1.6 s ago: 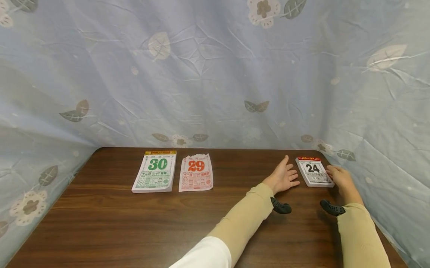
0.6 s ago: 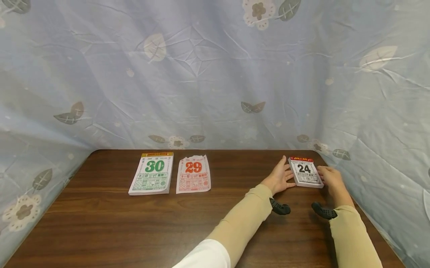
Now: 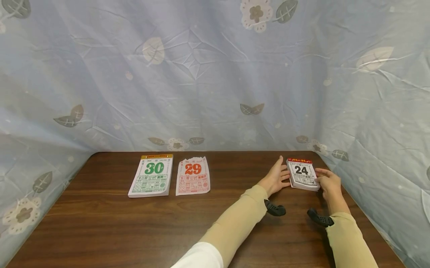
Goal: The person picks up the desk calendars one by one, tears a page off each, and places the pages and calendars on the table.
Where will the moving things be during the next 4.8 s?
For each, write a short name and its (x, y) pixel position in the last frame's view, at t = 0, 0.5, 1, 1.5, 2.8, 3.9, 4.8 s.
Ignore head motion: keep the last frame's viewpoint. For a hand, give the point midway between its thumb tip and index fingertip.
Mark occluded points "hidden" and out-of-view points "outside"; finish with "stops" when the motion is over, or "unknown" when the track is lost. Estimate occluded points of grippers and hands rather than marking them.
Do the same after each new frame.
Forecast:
small tear-off calendar with red header: (303, 174) (300, 173) (296, 170) (290, 167) (264, 166) (246, 167) (248, 171)
left hand: (284, 160) (283, 160) (278, 157) (273, 158) (252, 167) (233, 168) (236, 170)
right hand: (314, 176) (310, 174) (307, 171) (302, 170) (278, 169) (260, 168) (245, 186)

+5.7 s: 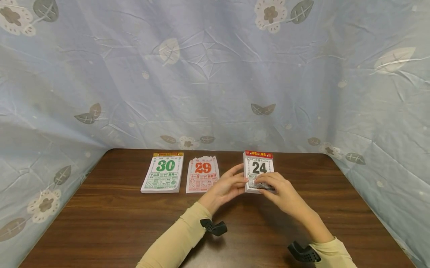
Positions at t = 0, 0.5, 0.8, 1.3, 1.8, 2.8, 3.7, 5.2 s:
white calendar page with black 24: hidden hidden hidden hidden (258, 172) (262, 174) (267, 173) (283, 163)
right hand: (256, 187) (256, 186) (256, 185) (256, 184) (260, 183) (272, 174) (279, 173) (296, 166)

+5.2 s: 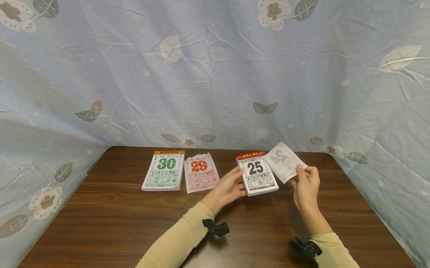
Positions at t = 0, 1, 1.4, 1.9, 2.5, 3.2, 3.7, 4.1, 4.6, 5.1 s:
small tear-off calendar with red header: (257, 173) (257, 173) (256, 173) (254, 171) (252, 168) (252, 167) (252, 169) (252, 169) (251, 170) (249, 171)
white calendar page with black 24: (284, 162) (288, 162) (291, 161) (295, 160) (302, 160) (313, 161) (317, 167) (310, 169) (307, 172) (300, 174)
left hand: (244, 166) (244, 165) (243, 165) (242, 163) (240, 160) (242, 160) (242, 161) (243, 160) (241, 158) (236, 159)
right hand: (298, 166) (302, 164) (306, 164) (310, 163) (318, 161) (328, 163) (328, 165) (321, 166) (317, 166) (308, 167)

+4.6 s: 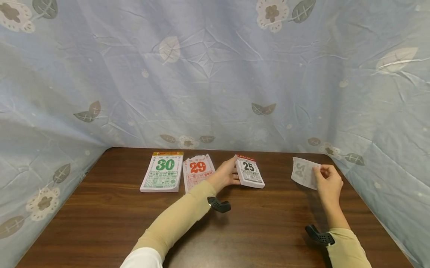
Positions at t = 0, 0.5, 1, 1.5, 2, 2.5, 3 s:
white calendar page with black 24: (305, 173) (298, 175) (285, 178) (282, 175) (277, 178) (279, 177) hidden
right hand: (315, 167) (307, 168) (289, 175) (290, 175) (281, 189) (279, 190) unknown

